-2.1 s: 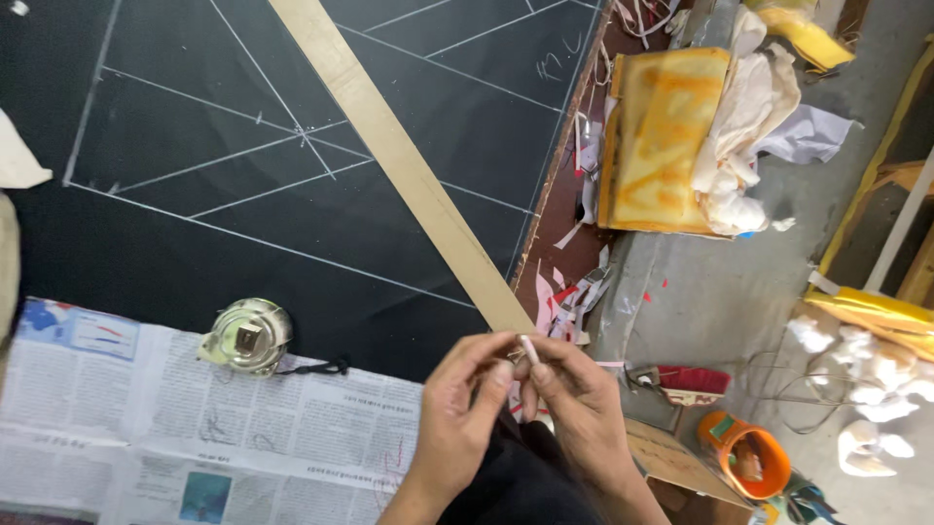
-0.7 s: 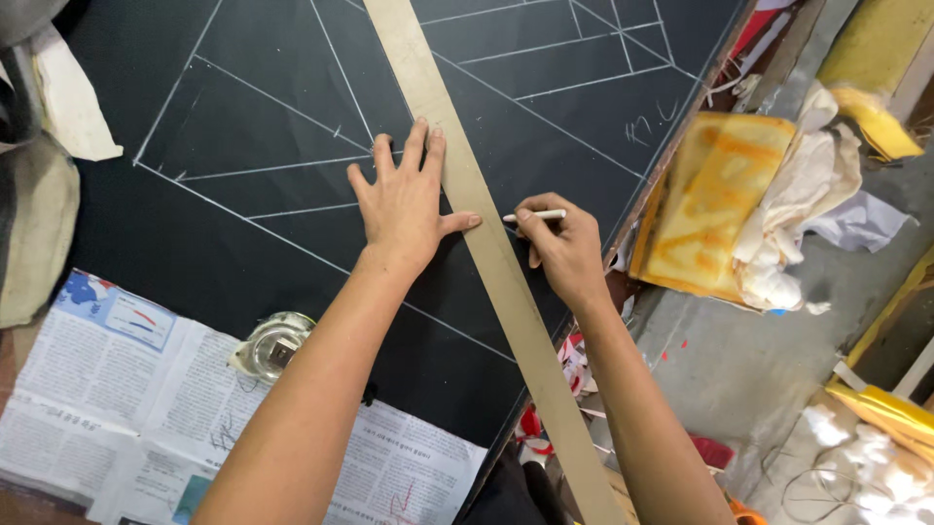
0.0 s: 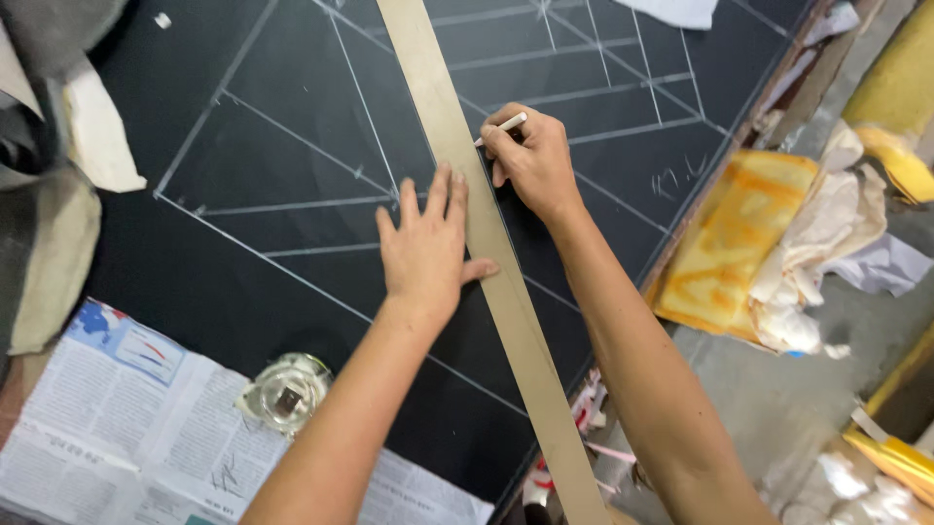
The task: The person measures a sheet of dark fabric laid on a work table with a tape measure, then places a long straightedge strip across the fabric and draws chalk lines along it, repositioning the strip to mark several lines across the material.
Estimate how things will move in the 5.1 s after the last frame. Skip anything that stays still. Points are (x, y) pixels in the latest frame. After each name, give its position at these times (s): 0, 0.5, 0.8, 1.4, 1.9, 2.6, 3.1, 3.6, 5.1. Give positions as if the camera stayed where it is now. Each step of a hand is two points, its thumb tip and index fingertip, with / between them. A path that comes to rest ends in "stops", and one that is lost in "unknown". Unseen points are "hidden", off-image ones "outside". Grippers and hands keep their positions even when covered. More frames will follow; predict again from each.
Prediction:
long tan straightedge strip: (531, 357) (528, 353) (533, 357) (533, 361) (531, 355) (532, 356) (533, 351) (527, 337) (529, 350)
white chalk pencil: (501, 130) (483, 84) (530, 212) (594, 256) (606, 380) (569, 383) (633, 422) (610, 444) (609, 438)
left hand: (493, 275)/(457, 174) (493, 274)/(457, 172) (496, 273)/(459, 172) (496, 274)/(456, 172) (491, 263)/(455, 172) (483, 209)/(473, 162) (485, 209)/(474, 163) (477, 206)/(465, 146) (483, 205)/(446, 112)
right hand: (487, 130)/(485, 139) (468, 85)/(465, 94) (514, 213)/(512, 217) (587, 251)/(577, 257) (615, 380)/(589, 367) (553, 386)/(553, 362) (600, 425)/(614, 395) (534, 482)/(594, 415) (601, 440)/(600, 409)

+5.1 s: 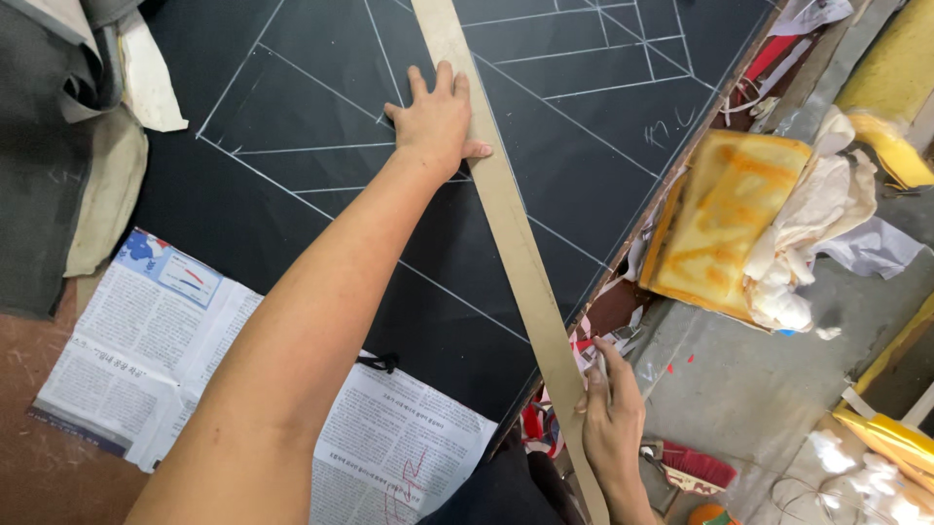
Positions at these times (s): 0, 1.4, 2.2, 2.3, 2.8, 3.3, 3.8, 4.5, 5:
long tan straightedge strip: (531, 292) (528, 283) (530, 284) (533, 288) (532, 293) (536, 286) (556, 261) (535, 192) (511, 206)
white chalk pencil: (603, 370) (518, 248) (536, 318) (557, 323) (610, 407) (586, 395) (703, 328) (681, 192) (689, 207)
left hand: (490, 159)/(457, 72) (492, 161)/(460, 74) (492, 160)/(459, 74) (492, 161)/(459, 73) (485, 161)/(457, 75) (481, 149)/(450, 65) (374, 231)/(322, 211) (389, 223)/(340, 222) (388, 230)/(333, 233)
right hand: (596, 372)/(595, 345) (511, 250)/(503, 231) (523, 319)/(519, 307) (539, 325)/(539, 326) (590, 407)/(601, 385) (562, 403)/(592, 362) (690, 336)/(685, 283) (675, 205)/(642, 158) (672, 223)/(646, 177)

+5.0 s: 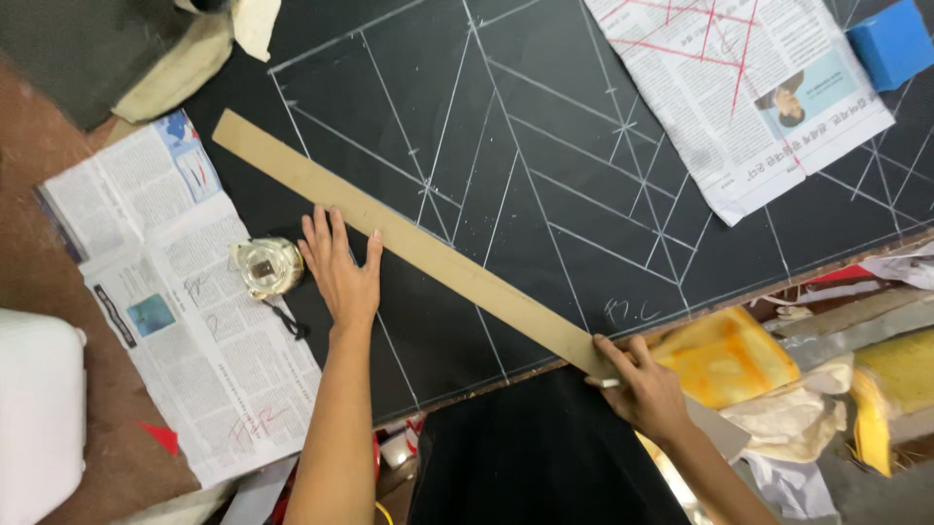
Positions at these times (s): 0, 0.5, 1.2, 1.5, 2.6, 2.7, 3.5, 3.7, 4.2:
long tan straightedge strip: (479, 286) (482, 286) (469, 278) (465, 274) (444, 287) stops
white chalk pencil: (610, 384) (610, 383) (612, 380) (612, 381) (508, 330) (498, 321) (473, 337) (476, 327) (478, 330)
left hand: (378, 236)/(335, 210) (384, 236)/(338, 210) (388, 235)/(340, 209) (388, 236)/(341, 210) (509, 357)/(507, 323) (494, 345)/(491, 317) (464, 356)/(448, 345) (465, 368)/(451, 353) (438, 351)/(442, 330)
right hand: (591, 384)/(597, 337) (601, 386)/(600, 337) (598, 380)/(602, 336) (597, 379)/(603, 336) (545, 329)/(517, 315) (529, 327)/(513, 301) (502, 343)/(475, 334) (509, 339)/(482, 327) (515, 330)/(492, 323)

